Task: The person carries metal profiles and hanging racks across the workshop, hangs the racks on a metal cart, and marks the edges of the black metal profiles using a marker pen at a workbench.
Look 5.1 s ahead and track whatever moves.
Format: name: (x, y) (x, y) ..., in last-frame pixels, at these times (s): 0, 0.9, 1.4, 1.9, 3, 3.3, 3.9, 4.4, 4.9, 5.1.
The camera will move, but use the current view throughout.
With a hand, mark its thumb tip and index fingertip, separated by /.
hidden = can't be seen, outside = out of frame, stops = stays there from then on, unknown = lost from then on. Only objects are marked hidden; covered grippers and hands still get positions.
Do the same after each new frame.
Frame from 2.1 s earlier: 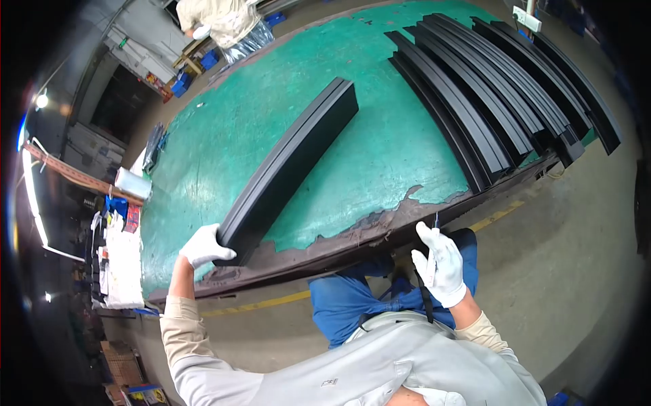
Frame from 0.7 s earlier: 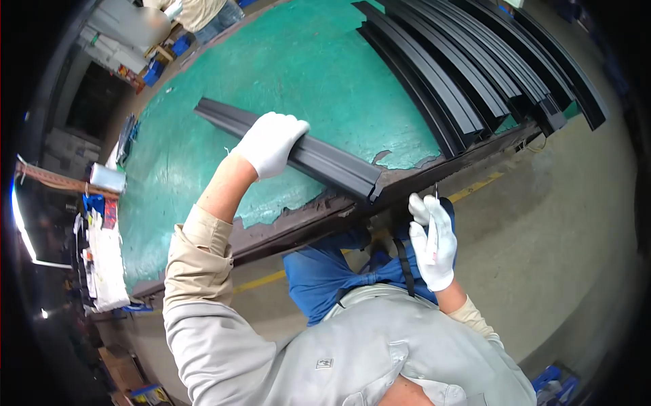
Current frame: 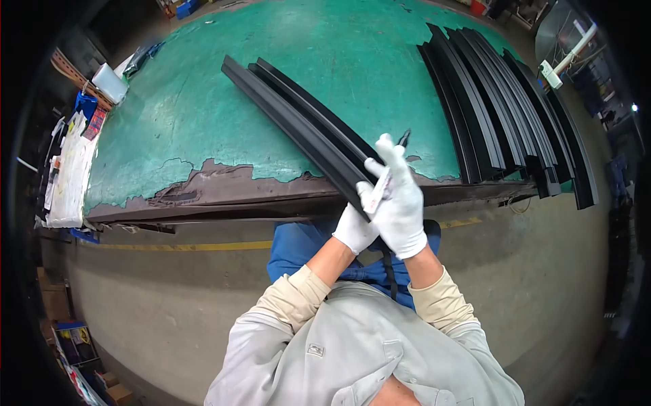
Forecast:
black metal profile: (310, 130) (290, 69) (292, 63) (293, 61) (290, 57) (290, 59) (291, 61) (292, 64) stops
white paint marker pen: (384, 178) (428, 177) (402, 151) (394, 147) (396, 150) (400, 153) (408, 164) (413, 169) (415, 171) (420, 176)
left hand: (382, 195)/(394, 177) (273, 90)/(337, 103) (284, 90)/(337, 90) (285, 90)/(337, 89) (284, 86)/(331, 88) (283, 86)/(331, 89) (281, 84)/(335, 88) (281, 90)/(344, 92) (284, 90)/(344, 95) (280, 88)/(343, 99)
right hand: (365, 185)/(391, 139) (392, 164)/(412, 117) (361, 141)/(377, 102) (355, 143)/(367, 104) (359, 136)/(371, 107) (362, 138)/(372, 109) (373, 141)/(377, 128) (369, 147)/(380, 130) (374, 152)/(382, 140) (375, 157)/(383, 143)

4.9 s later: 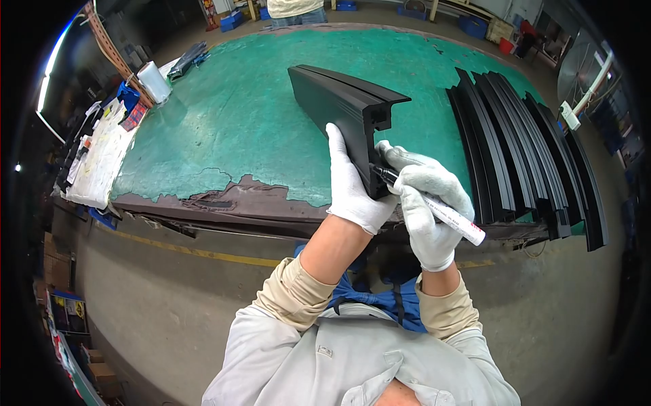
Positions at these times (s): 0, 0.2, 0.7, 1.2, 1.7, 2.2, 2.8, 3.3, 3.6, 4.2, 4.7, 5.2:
black metal profile: (342, 108) (344, 109) (346, 110) (349, 105) (336, 22) (316, 30) (319, 35) (319, 43) (318, 46) (328, 40) (254, 12) (188, 27)
white paint marker pen: (430, 205) (433, 210) (433, 212) (445, 218) (437, 193) (401, 160) (400, 165) (406, 178) (409, 178) (423, 181) (436, 174) (417, 169)
left hand: (331, 127)/(380, 138) (329, 125)/(379, 142) (328, 126)/(379, 147) (324, 118)/(374, 137) (303, 60)/(347, 68) (298, 67)/(350, 70) (299, 71)/(356, 77) (296, 74)/(350, 84) (299, 76)/(352, 85) (307, 72)/(351, 88) (261, 55)/(303, 56) (222, 57)/(254, 44)
right hand: (400, 188)/(407, 179) (401, 192)/(408, 182) (408, 193)/(407, 186) (418, 206)/(430, 192) (406, 183)/(426, 155) (371, 143)/(383, 116) (372, 147)/(381, 121) (375, 160)/(384, 143) (377, 161)/(385, 143) (390, 174)/(404, 149) (419, 160)/(432, 126) (399, 158)/(406, 125)

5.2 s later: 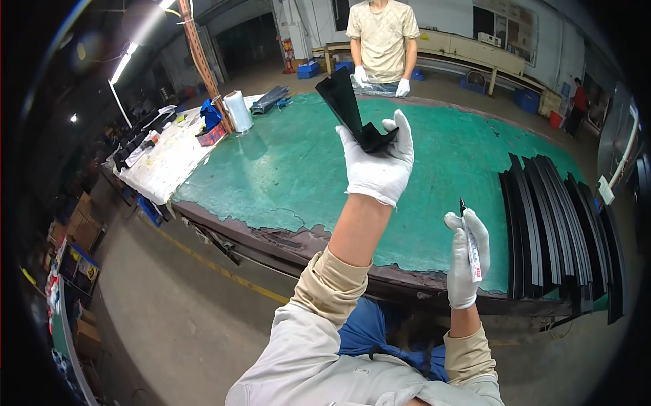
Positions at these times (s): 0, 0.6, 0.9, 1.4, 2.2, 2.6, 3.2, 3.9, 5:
black metal profile: (346, 106) (396, 215) (397, 222) (386, 147) (390, 113) stops
black metal profile: (521, 227) (521, 227) (521, 227) (521, 227) (521, 227) (523, 231) (534, 240) (537, 238) (504, 228)
white paint marker pen: (471, 244) (482, 278) (480, 299) (484, 309) (498, 337) (512, 365) (507, 369) (538, 338) (521, 320)
left hand: (340, 125)/(372, 125) (388, 251)/(403, 256) (394, 261)/(394, 263) (397, 171)/(386, 172) (490, 209)/(481, 199) (540, 244)/(525, 238) (527, 242)/(522, 248) (535, 271)/(538, 258) (499, 243)/(502, 248)
right hand: (460, 234)/(469, 211) (476, 269)/(484, 253) (476, 289)/(484, 275) (478, 302)/(488, 288) (489, 329)/(503, 317) (506, 356)/(519, 346) (506, 357)/(520, 349) (541, 328)/(548, 324) (515, 310)/(529, 299)

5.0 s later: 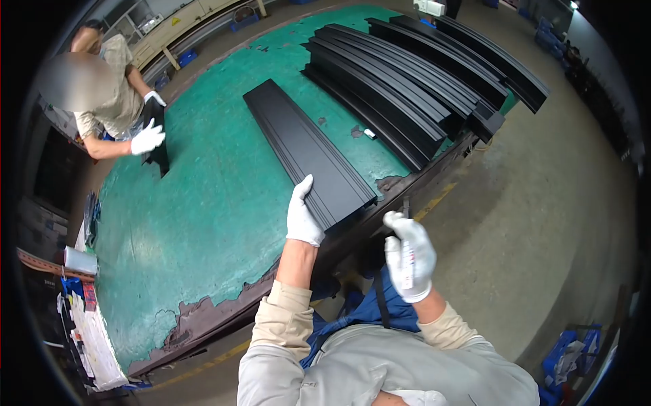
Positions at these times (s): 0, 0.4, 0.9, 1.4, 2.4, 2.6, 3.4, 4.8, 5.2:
black metal profile: (305, 154) (250, 210) (180, 246) (170, 233) stops
white paint marker pen: (408, 249) (399, 269) (326, 317) (267, 277) (259, 284) (259, 288) (250, 296) (233, 312) (234, 312)
left hand: (311, 176)/(323, 173) (238, 235)/(251, 225) (155, 268)/(163, 261) (143, 256)/(149, 250) unknown
right hand: (390, 239)/(395, 221) (384, 259)/(388, 241) (306, 315)/(299, 283) (233, 272)/(229, 240) (229, 278)/(225, 254) (230, 282)/(225, 261) (225, 293)/(216, 278) (216, 303)/(202, 298) (217, 303)/(201, 296)

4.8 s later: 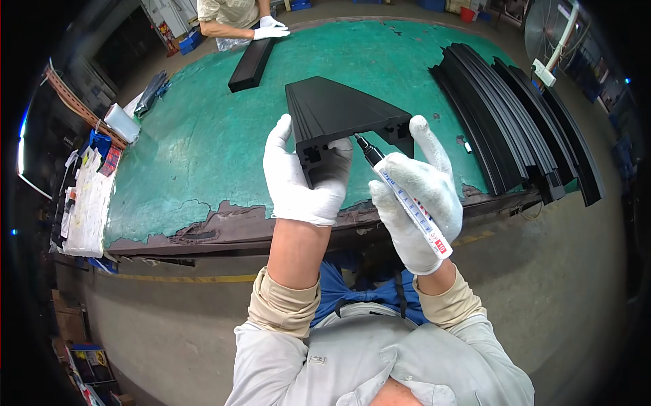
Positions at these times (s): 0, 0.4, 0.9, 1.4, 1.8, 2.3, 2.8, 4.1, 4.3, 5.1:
black metal profile: (338, 112) (337, 112) (336, 112) (334, 113) (336, 114) (340, 125) (351, 149) (276, 139) (293, 119) (340, 138)
white paint marker pen: (405, 197) (405, 198) (391, 200) (396, 206) (378, 208) (459, 214) (428, 195) (424, 179) (416, 185) (476, 221)
left hand: (290, 116)/(306, 113) (289, 116)/(307, 112) (289, 116)/(316, 116) (288, 115)/(314, 114) (292, 117)/(317, 117) (294, 129)/(313, 127) (312, 155)/(335, 154) (263, 173)/(246, 154) (296, 127)/(278, 117) (327, 139)/(345, 134)
right hand: (376, 186)/(388, 168) (377, 186)/(390, 166) (357, 194)/(373, 170) (358, 200)/(376, 175) (357, 197)/(365, 176) (432, 200)/(455, 179) (375, 208)/(441, 156) (417, 173)/(422, 155) (410, 174)/(415, 159) (474, 207)/(478, 189)

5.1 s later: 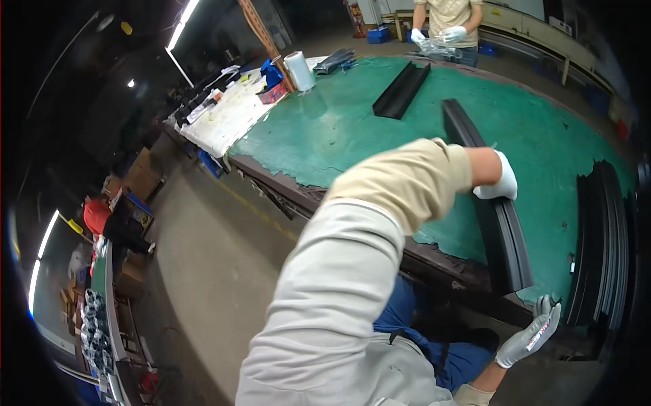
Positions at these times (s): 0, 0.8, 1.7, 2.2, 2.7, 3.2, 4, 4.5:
black metal profile: (491, 198) (474, 191) (474, 152) (480, 152) (485, 156) (484, 161) stops
white paint marker pen: (541, 330) (500, 278) (511, 265) (499, 254) (510, 255) (505, 259) (507, 261) (507, 266)
left hand: (482, 192)/(496, 198) (479, 249)/(474, 240) (458, 159)/(480, 192) (468, 155)/(490, 187) (471, 161)/(494, 189) (471, 167)/(494, 193) (472, 169)/(494, 199) (473, 171)/(496, 200)
right hand: (548, 317)/(559, 304) (494, 270)/(516, 248) (502, 260)/(526, 233) (484, 233)/(501, 224) (493, 235)/(510, 227) (492, 239)/(501, 230) (495, 239)/(504, 231) (494, 243)/(500, 235)

